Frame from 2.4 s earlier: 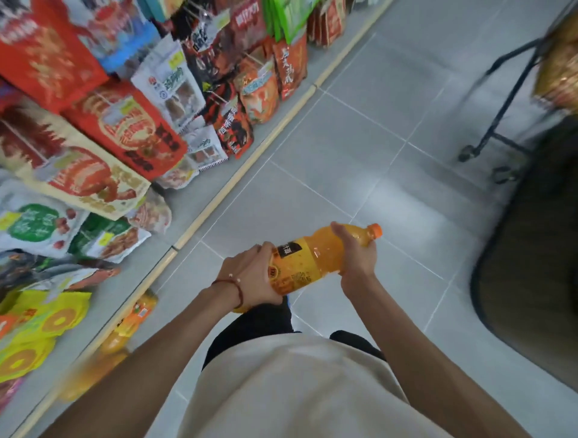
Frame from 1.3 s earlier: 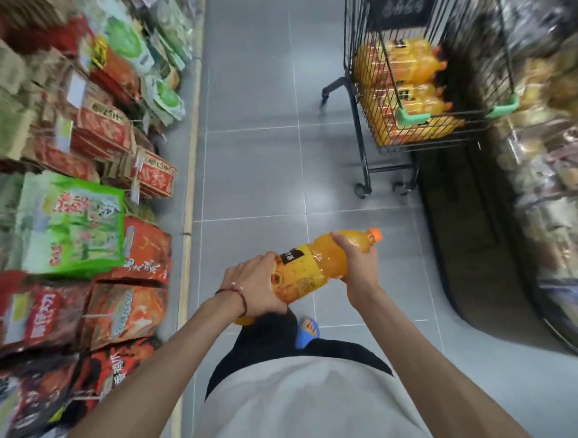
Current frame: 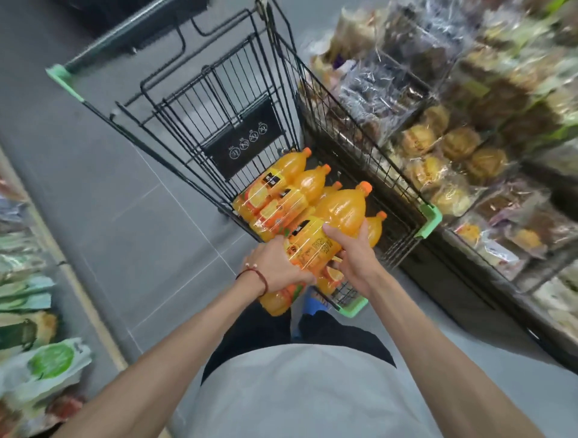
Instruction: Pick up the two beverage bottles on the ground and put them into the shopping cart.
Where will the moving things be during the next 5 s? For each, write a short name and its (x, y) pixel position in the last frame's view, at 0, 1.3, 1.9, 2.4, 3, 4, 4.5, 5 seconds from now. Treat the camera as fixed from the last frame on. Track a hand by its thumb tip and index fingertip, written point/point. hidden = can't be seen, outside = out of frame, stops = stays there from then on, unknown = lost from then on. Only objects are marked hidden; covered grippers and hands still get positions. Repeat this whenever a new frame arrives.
orange juice bottle: (318, 242) (321, 218) (319, 217) (318, 215) (314, 216) (314, 216) hidden hidden
left hand: (320, 281)/(294, 251) (315, 230)/(296, 216) (306, 232)/(296, 221) (291, 216)/(303, 189) (305, 218)/(309, 202) outside outside outside
right hand: (320, 228)/(344, 209) (312, 200)/(352, 203) (307, 206)/(348, 199) (306, 204)/(349, 201) (314, 221)/(337, 217) outside outside outside

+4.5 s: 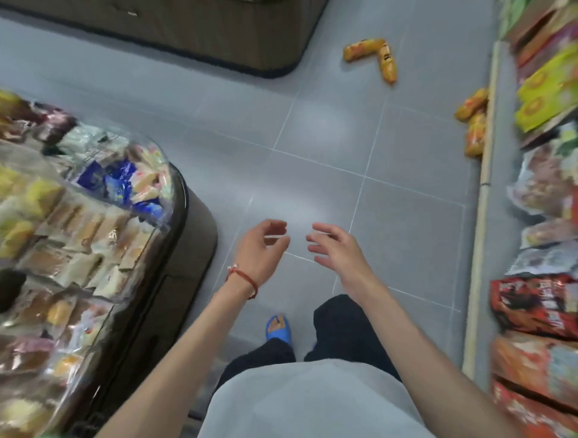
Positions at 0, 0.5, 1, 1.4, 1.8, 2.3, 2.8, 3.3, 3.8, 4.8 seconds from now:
left hand: (285, 241)/(286, 228) (385, 118)/(387, 111) (424, 34)/(424, 31) outside outside outside outside (400, 20)/(400, 24) (381, 50)/(392, 48) (380, 56)/(384, 56)
right hand: (313, 236)/(312, 228) (414, 119)/(411, 116) (456, 32)/(454, 29) outside outside outside outside (414, 28)/(415, 24) (394, 61)/(387, 69) (401, 58)/(396, 70)

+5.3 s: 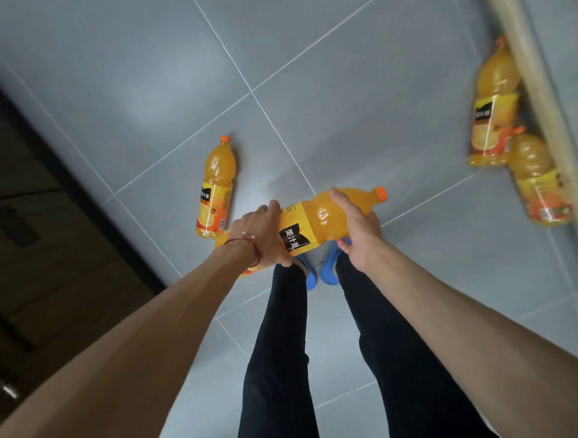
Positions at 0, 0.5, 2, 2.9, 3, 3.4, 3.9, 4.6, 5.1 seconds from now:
orange juice bottle: (298, 228) (393, 327) outside outside outside outside outside outside outside
left hand: (294, 263)/(277, 220) (416, 429)/(341, 311) outside outside outside outside outside outside outside
right hand: (329, 190)/(345, 207) (484, 261)/(487, 239) unknown

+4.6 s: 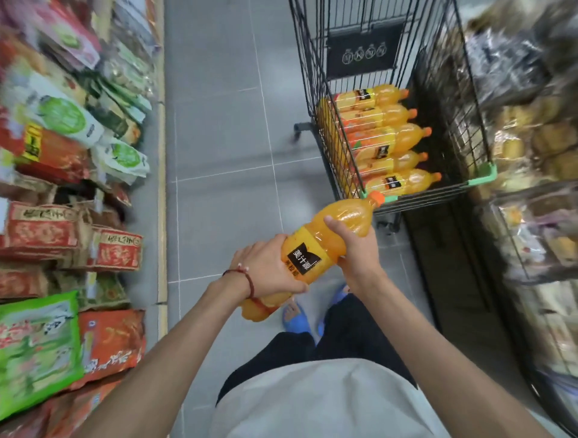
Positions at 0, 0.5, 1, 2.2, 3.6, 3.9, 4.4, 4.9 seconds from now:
orange juice bottle: (309, 254) (387, 153) (420, 125) (392, 165) (398, 158) (393, 162) stops
left hand: (311, 287)/(292, 245) (395, 166)/(374, 142) (429, 128)/(407, 106) (400, 170)/(383, 146) (389, 153)/(390, 144) (395, 131)/(399, 125) (429, 150)/(434, 151) (456, 334)/(465, 339)
right hand: (323, 220)/(339, 216) (416, 115)/(424, 122) (454, 83)/(460, 108) (408, 150)/(422, 168) (413, 149)/(423, 167) (423, 140)/(421, 153) (455, 186)/(452, 185) (475, 409)/(484, 413)

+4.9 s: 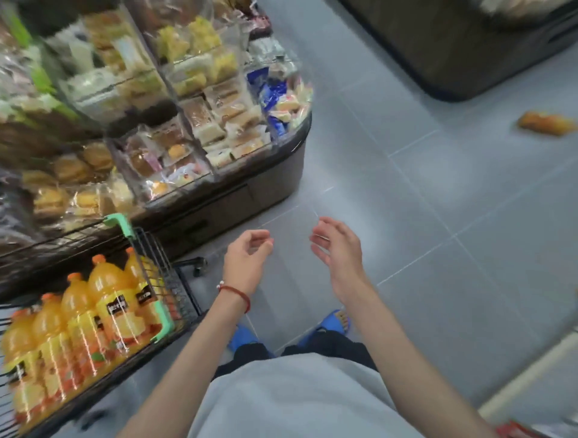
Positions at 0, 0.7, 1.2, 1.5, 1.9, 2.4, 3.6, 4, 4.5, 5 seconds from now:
orange juice bottle: (546, 123) (546, 123) (546, 123) (546, 123) (546, 123) (546, 123) (546, 123) (553, 126) (542, 136) (564, 117)
left hand: (269, 246)/(270, 238) (512, 193)/(518, 188) outside outside outside outside outside (557, 116)/(548, 111) (548, 127)/(539, 122) (571, 105)/(561, 101)
right hand: (317, 228)/(317, 221) (576, 209)/outside outside outside outside outside outside outside (572, 122)/(566, 130) outside

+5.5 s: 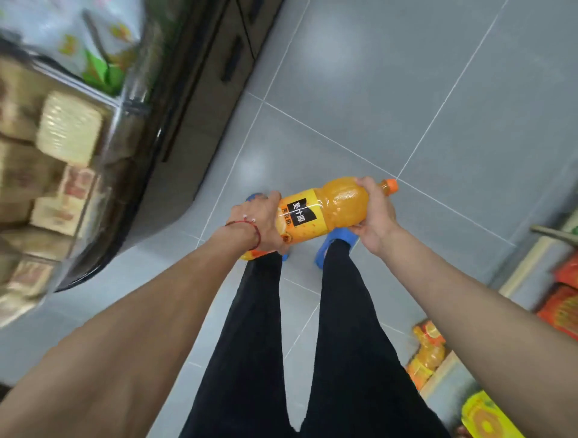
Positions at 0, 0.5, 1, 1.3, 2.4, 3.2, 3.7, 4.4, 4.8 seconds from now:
orange juice bottle: (312, 214) (285, 259) (269, 379) outside outside outside outside outside outside
left hand: (291, 254)/(279, 208) (272, 345)/(236, 280) outside outside outside outside outside outside outside
right hand: (352, 181)/(352, 187) (310, 214)/(319, 207) outside/(241, 362) outside outside outside outside outside outside

